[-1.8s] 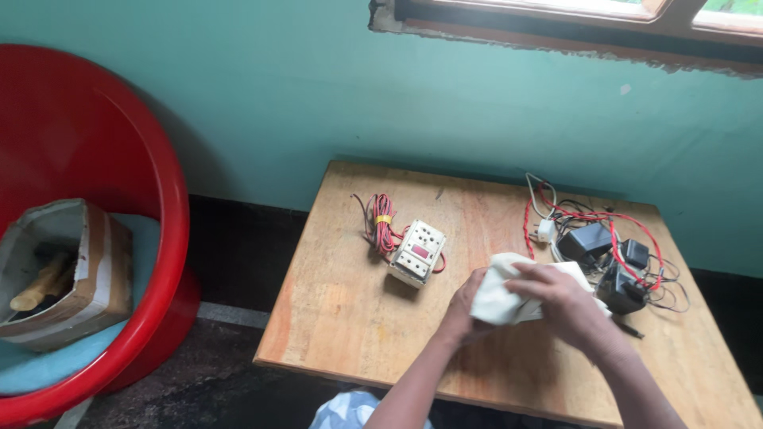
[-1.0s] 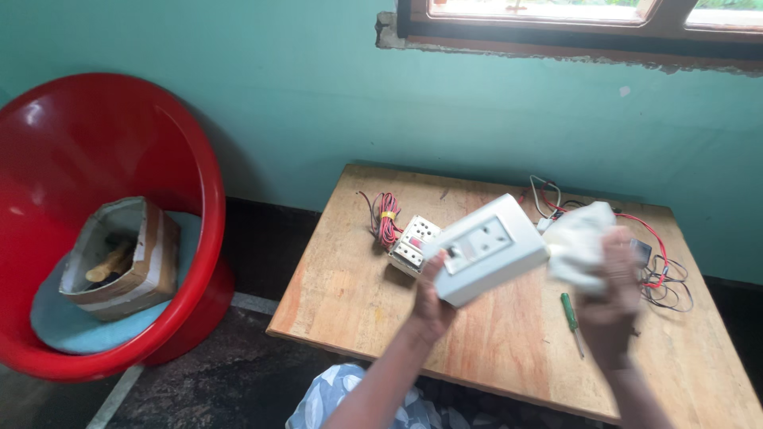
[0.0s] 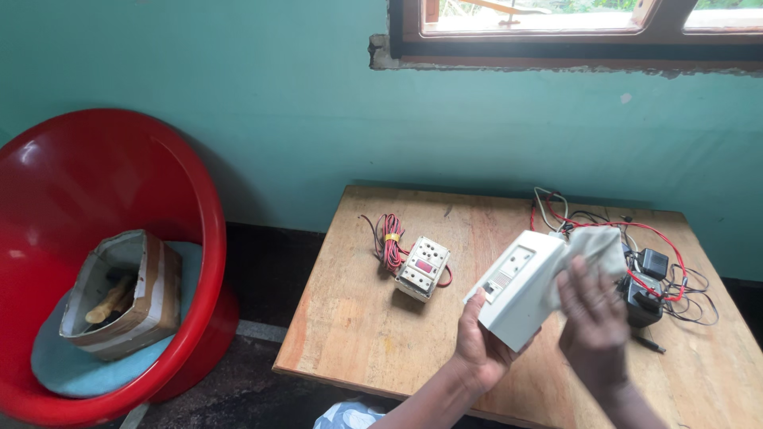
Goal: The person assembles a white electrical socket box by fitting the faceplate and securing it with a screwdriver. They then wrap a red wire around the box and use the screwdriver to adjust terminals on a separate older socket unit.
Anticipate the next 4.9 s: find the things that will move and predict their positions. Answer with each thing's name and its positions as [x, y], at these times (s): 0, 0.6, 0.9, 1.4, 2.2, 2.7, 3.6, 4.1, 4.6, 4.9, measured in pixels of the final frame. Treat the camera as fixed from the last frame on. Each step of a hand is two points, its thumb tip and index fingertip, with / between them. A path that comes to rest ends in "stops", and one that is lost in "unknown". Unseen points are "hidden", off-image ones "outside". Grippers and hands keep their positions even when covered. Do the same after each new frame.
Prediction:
white socket box: [516, 288] [504, 287] [491, 288] [498, 300] [520, 289] [504, 301] [504, 303] [517, 303] [496, 285] [514, 272]
white cleaning cloth: [593, 256] [544, 292] [553, 300] [569, 300] [508, 322] [544, 294] [522, 297] [581, 290] hidden hidden
left hand: [474, 286]/[514, 286] [454, 290]/[496, 286] [450, 293]/[500, 304] [454, 300]/[504, 304] [490, 301]/[469, 273] [491, 309]/[465, 275] [523, 343]/[479, 266] [506, 328]/[465, 266] [446, 276]/[470, 267] [437, 270]/[483, 258]
right hand: [575, 306]/[563, 278] [548, 335]/[554, 285] [575, 334]/[572, 289] [583, 341]/[579, 297] [521, 353]/[505, 326] [555, 317]/[545, 287] [533, 306]/[518, 281] [595, 313]/[582, 281] [660, 361]/[673, 314] [654, 344]/[665, 285]

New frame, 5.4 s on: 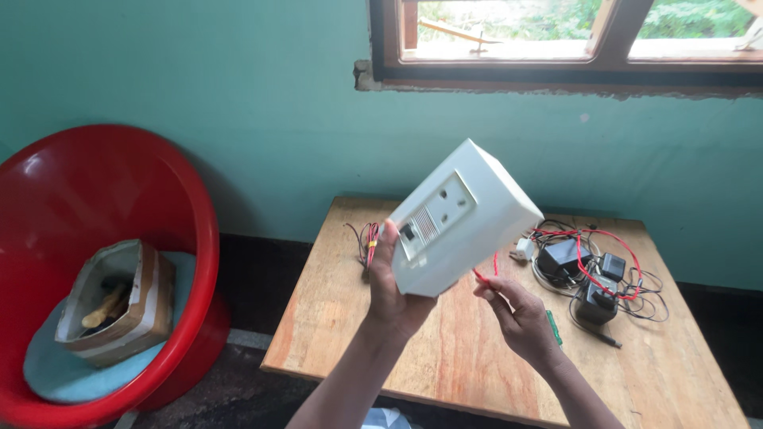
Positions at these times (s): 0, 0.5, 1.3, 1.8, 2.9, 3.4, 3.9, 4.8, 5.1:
white socket box: [459, 219] [505, 190] [437, 127] [454, 212] [418, 191] [408, 209] [449, 263] [448, 287] [451, 268]
twisted red wire with white plug: [484, 276] [593, 125] [483, 236] [476, 265] [461, 245] [443, 271] [475, 292] [435, 279] [425, 275]
left hand: [382, 223]/[432, 213] [404, 200]/[460, 189] [361, 152]/[395, 128] [441, 203]/[406, 180] [338, 201]/[375, 173] [356, 218]/[377, 202] [426, 249]/[418, 239] [399, 261]/[427, 242] [391, 248]/[422, 233]
right hand: [487, 299]/[483, 285] [571, 113]/[570, 125] [512, 291]/[497, 266] [507, 280]/[503, 262] [494, 283]/[478, 280] [502, 321]/[489, 311] [562, 276]/[564, 266] [493, 254]/[483, 255] [496, 275]/[483, 263]

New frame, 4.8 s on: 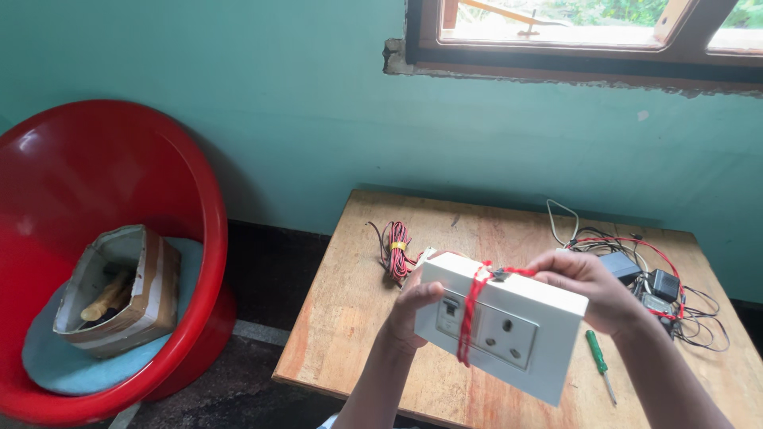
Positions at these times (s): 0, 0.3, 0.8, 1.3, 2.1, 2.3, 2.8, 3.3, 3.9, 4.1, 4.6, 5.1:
white socket box: [498, 324] [500, 300] [445, 239] [431, 242] [509, 322] [516, 334] [531, 363] [542, 369] [483, 257] [478, 255] [471, 246] [498, 271]
twisted red wire with white plug: [473, 304] [460, 296] [441, 281] [443, 272] [512, 331] [516, 340] [522, 348] [505, 355] [467, 269] [469, 266] [471, 259] [507, 278]
left hand: [441, 291]/[471, 266] [430, 272]/[463, 253] [378, 256]/[413, 228] [392, 243]/[388, 233] [488, 311]/[477, 275] [488, 317]/[485, 284] [483, 321]/[502, 295] [476, 325]/[510, 303] [416, 265]/[445, 241] [421, 258]/[442, 242] [420, 255]/[424, 239] [469, 273]/[450, 249]
right hand: [541, 279]/[528, 278] [543, 302]/[525, 284] [488, 356]/[472, 348] [512, 367]/[502, 329] [550, 319]/[556, 303] [576, 329]/[571, 323] [574, 299]/[559, 277] [572, 332]/[554, 321] [536, 342]/[522, 317] [526, 353]/[514, 333] [519, 376]/[513, 364] [573, 362]/[579, 345]

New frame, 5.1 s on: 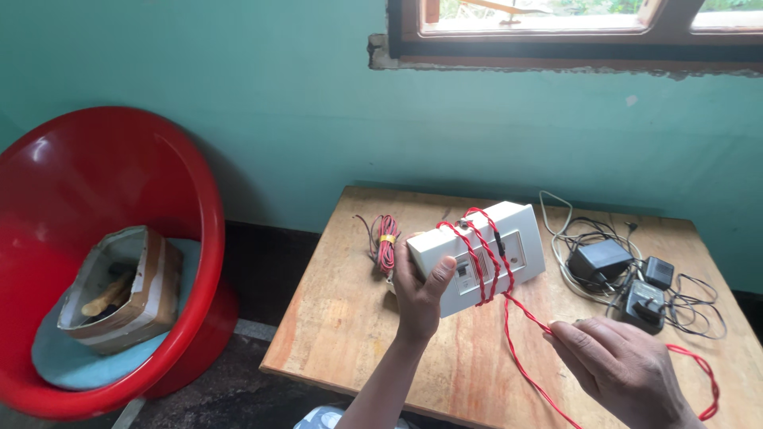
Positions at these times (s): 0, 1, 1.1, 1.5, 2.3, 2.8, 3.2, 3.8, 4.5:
white socket box: [477, 257] [523, 355] [523, 358] [523, 379] [450, 239] [364, 212] [432, 252] [508, 373] [478, 284]
twisted red wire with white plug: [486, 265] [525, 356] [525, 359] [520, 378] [427, 253] [370, 215] [439, 248] [524, 378] [465, 282]
left hand: [447, 260]/[431, 238] [492, 320]/[494, 295] [491, 322]/[494, 298] [492, 344]/[508, 310] [382, 252]/[409, 224] [323, 241]/[329, 209] [405, 250]/[387, 230] [478, 367]/[494, 307] [414, 277]/[431, 247]
right hand: [551, 345]/[556, 328] [562, 352]/[562, 318] [562, 360]/[558, 324] [575, 380]/[563, 346] [533, 325]/[521, 303] [509, 358]/[499, 333] [547, 328]/[548, 310] [567, 332]/[575, 313] [515, 334]/[509, 338]

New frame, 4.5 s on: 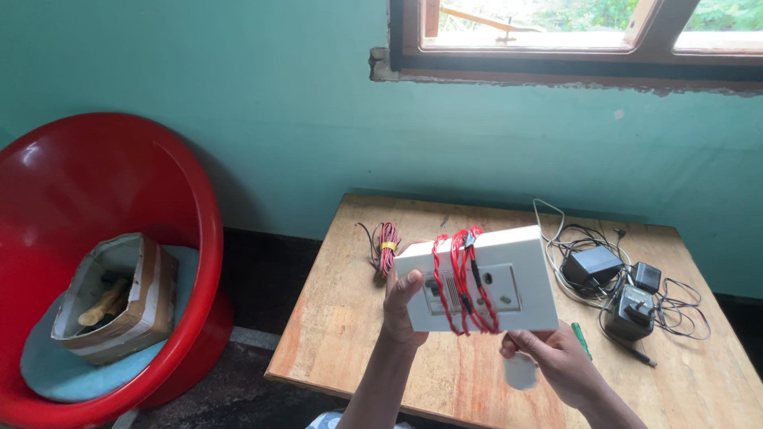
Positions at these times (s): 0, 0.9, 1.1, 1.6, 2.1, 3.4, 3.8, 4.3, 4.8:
white socket box: [477, 281] [601, 283] outside outside [703, 276] [635, 255] [638, 252] [638, 252] [642, 258]
twisted red wire with white plug: [463, 281] [616, 287] outside outside [699, 271] [635, 250] [641, 247] [638, 249] [643, 254]
blue-black power adapter: [593, 266] [593, 266] [593, 266] [593, 266] [593, 266] [566, 248] [569, 247] [572, 244] [593, 223]
left hand: [417, 274]/[432, 246] [600, 359]/[545, 266] [640, 347]/[613, 261] [566, 298]/[550, 275] [566, 293]/[552, 271] [547, 268]/[528, 253] [546, 270]/[528, 254] [546, 270]/[528, 255] [592, 265]/[580, 234]
right hand: [511, 330]/[506, 335] [674, 298]/[625, 270] outside outside [719, 249]/[712, 269] [667, 211]/[656, 231] [698, 237]/[674, 243] [676, 237]/[673, 232] [683, 253]/[680, 250]

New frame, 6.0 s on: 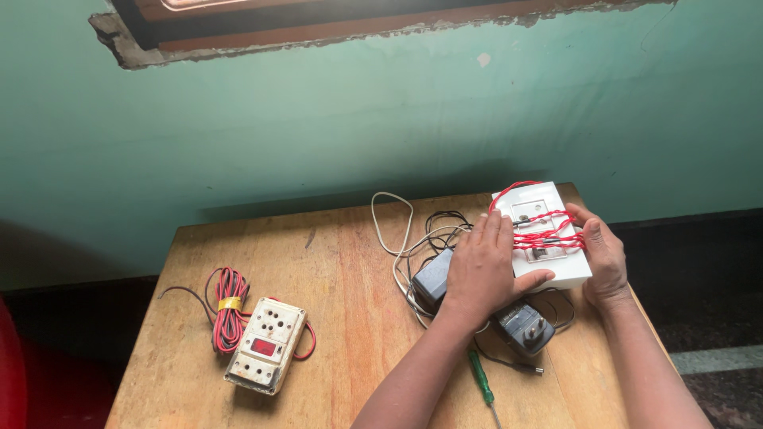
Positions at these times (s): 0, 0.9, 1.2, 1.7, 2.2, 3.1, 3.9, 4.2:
white socket box: [542, 235] [537, 247] [535, 249] [524, 246] [527, 244] [525, 239] stops
twisted red wire with white plug: [546, 236] [541, 246] [539, 250] [523, 244] [527, 242] stops
left hand: [552, 278]/[501, 213] [551, 284]/[500, 231] [551, 284]/[499, 230] [409, 200]/[386, 196] [377, 214]/[357, 201] [437, 211]/[400, 174] [522, 292]/[482, 214] [526, 298]/[486, 214]
right hand: [595, 217]/[569, 208] [585, 228]/[556, 218] [583, 231]/[554, 221] [568, 231]/[544, 224] [570, 228]/[546, 223] [585, 217]/[543, 210] [560, 224]/[543, 220] [587, 214]/[551, 215]

